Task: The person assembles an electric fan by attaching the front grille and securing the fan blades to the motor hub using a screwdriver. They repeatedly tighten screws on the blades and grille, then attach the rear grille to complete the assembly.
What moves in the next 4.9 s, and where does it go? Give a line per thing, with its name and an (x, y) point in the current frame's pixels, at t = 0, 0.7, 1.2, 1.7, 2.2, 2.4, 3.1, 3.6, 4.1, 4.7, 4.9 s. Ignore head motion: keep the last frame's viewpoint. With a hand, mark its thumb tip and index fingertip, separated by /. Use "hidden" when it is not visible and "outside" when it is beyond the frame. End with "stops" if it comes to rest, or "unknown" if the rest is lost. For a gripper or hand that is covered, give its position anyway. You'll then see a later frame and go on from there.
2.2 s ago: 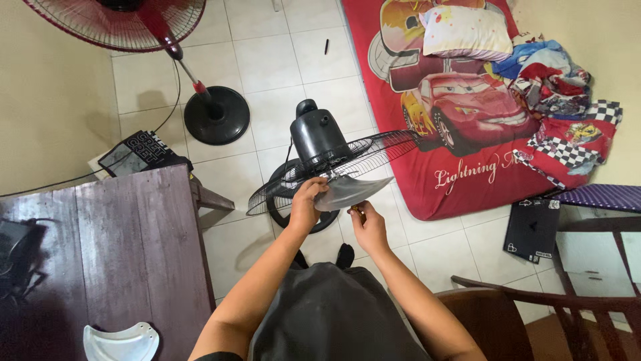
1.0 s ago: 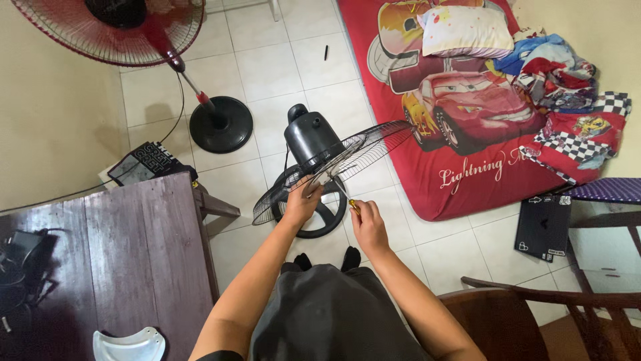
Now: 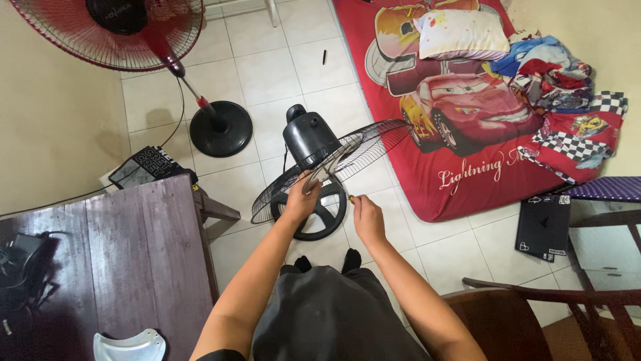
yellow and black screwdriver: (351, 198) (349, 200) (347, 197) (347, 198) (346, 197) (346, 197) (338, 194) (340, 196) stops
metal fan blade: (332, 164) (330, 166) (328, 166) (328, 164) (320, 165) (319, 164) (314, 165) (315, 165) (319, 161) stops
right hand: (353, 197)/(354, 200) (354, 194)/(346, 204) (349, 199)/(352, 205) (345, 199)/(353, 200) (342, 201)/(347, 198) (343, 201)/(345, 195) (342, 195)/(337, 192) (341, 202)/(346, 199) (336, 202)/(340, 191) (344, 194)/(338, 194) (337, 199)/(347, 193)

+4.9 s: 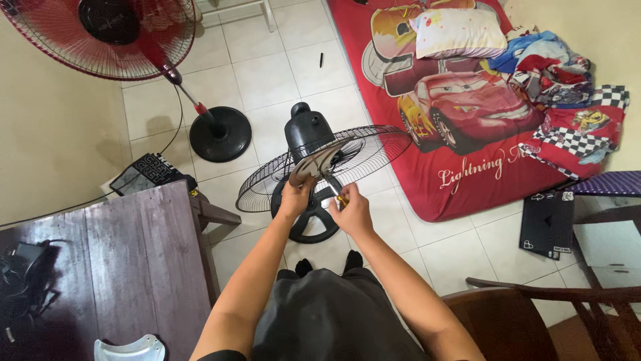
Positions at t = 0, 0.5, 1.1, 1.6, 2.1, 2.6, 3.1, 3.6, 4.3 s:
metal fan blade: (316, 162) (318, 162) (323, 162) (319, 163) (320, 163) (333, 163) (332, 164) (336, 166) (321, 171)
black pedestal fan: (314, 151) (314, 152) (316, 153) (313, 153) (313, 153) (316, 156) (313, 155) (313, 159) (302, 158)
right hand: (333, 199)/(343, 193) (339, 197)/(339, 198) (334, 201)/(335, 193) (326, 204)/(336, 191) (339, 196)/(336, 196) (338, 194)/(333, 185) (338, 195)/(335, 190) (339, 196)/(335, 193) (343, 208)/(337, 195)

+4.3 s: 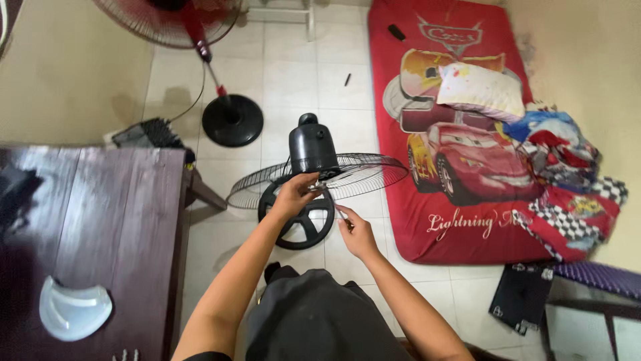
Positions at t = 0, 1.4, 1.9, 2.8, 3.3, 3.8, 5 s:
yellow and black screwdriver: (344, 217) (96, 350) (90, 347) (175, 281) (304, 214) (320, 199) (343, 201)
metal fan blade: (329, 182) hidden (274, 200) (274, 200) (274, 200) (307, 199) (300, 193)
black pedestal fan: (314, 165) (300, 163) (300, 163) (300, 163) (300, 163) (316, 171) (308, 170)
left hand: (318, 193)/(319, 175) outside outside (143, 315)/(140, 311) (275, 240)/(276, 236) (302, 210)/(300, 199) (292, 206)/(294, 197)
right hand: (339, 220)/(337, 206) (103, 356)/(101, 347) (95, 349)/(100, 337) (165, 288)/(168, 278) (296, 214)/(296, 209) (312, 201)/(312, 195) (329, 208)/(334, 203)

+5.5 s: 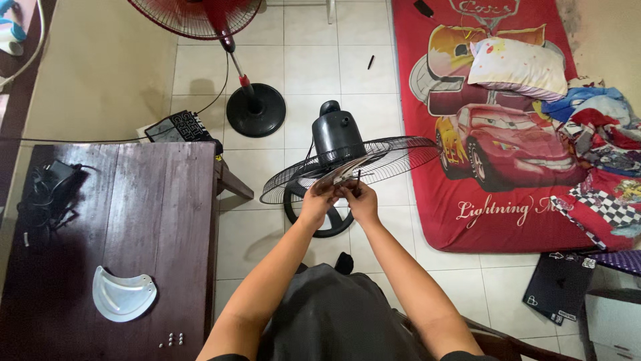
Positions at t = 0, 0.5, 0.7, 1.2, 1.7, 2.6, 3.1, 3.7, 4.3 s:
yellow and black screwdriver: (358, 186) (352, 184) (351, 185) (350, 183) (353, 207) (354, 202) (363, 211) (393, 219) (415, 295)
metal fan blade: (335, 175) (336, 174) (336, 173) (335, 173) (341, 168) (350, 165) (355, 168) (343, 111) (343, 111)
black pedestal fan: (340, 153) (339, 153) (340, 152) (340, 151) (338, 150) (342, 150) (341, 152) (376, 82) (376, 82)
left hand: (332, 189)/(332, 182) (332, 187)/(327, 180) (332, 186)/(326, 178) (332, 185)/(322, 175) (330, 183)/(331, 177) (336, 181)/(337, 180) (335, 188)/(337, 183) (338, 223)/(338, 220) (346, 252)/(346, 251)
right hand: (344, 188)/(343, 187) (340, 186)/(341, 183) (340, 187)/(341, 183) (338, 185)/(340, 182) (348, 215)/(352, 200) (354, 209)/(353, 197) (358, 209)/(359, 201) (393, 225)/(395, 218) (412, 294)/(412, 298)

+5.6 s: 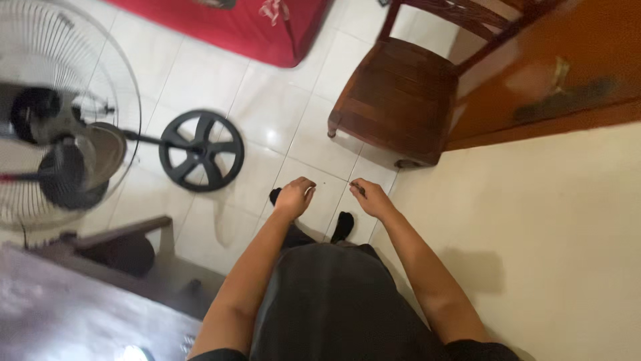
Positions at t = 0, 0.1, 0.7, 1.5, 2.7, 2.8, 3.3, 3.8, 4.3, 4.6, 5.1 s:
yellow and black screwdriver: (359, 189) (356, 188) (356, 180) (383, 135) (369, 134) (368, 128) (337, 121) (270, 138) (231, 171) (208, 196) (172, 210)
metal fan blade: (98, 152) (98, 152) (98, 152) (98, 152) (98, 152) (98, 152) (98, 152) (98, 152) (98, 152) (98, 152) (164, 242)
small metal nut: (324, 183) (324, 183) (324, 183) (324, 183) (344, 153) (346, 150) (316, 134) (263, 148) (234, 168) (212, 175) hidden
left hand: (312, 187)/(313, 185) (316, 197)/(316, 195) (317, 176)/(317, 174) (361, 121)/(364, 120) (356, 135)/(357, 134) (355, 131)/(356, 130) (321, 129)/(319, 125) (259, 167)/(257, 165) (233, 190)/(234, 187) (207, 205)/(212, 199) (215, 197)/(220, 194)
right hand: (350, 187)/(351, 184) (349, 191)/(350, 186) (349, 178)/(350, 176) (378, 138)/(382, 140) (366, 137)/(367, 136) (362, 129)/(363, 129) (322, 127)/(322, 125) (263, 160)/(261, 158) (236, 190)/(234, 188) (209, 205)/(205, 203) (175, 200)/(176, 199)

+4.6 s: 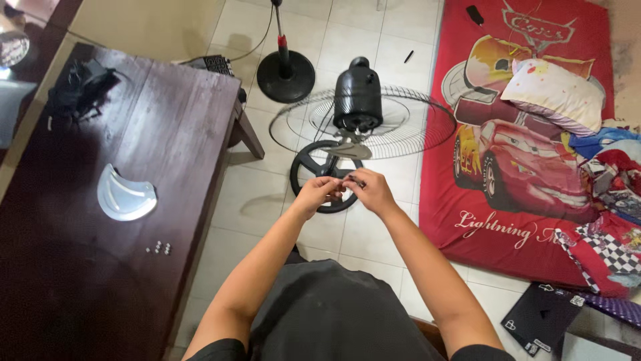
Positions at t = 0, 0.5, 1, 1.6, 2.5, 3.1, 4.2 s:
yellow and black screwdriver: (357, 182) (331, 147) (381, 141) (375, 152) (361, 149) (361, 148) (356, 165)
metal fan blade: (350, 151) (330, 158) (318, 153) (353, 138) (349, 141) stops
left hand: (335, 182)/(340, 186) (336, 188)/(338, 193) (343, 174)/(343, 174) (340, 144)/(344, 143) (340, 146)/(339, 139) stops
right hand: (346, 184)/(347, 179) (344, 149)/(345, 150) (375, 142)/(376, 134) (360, 152)/(363, 149) (349, 145)/(349, 144) (348, 144)/(351, 142) (351, 170)/(353, 158)

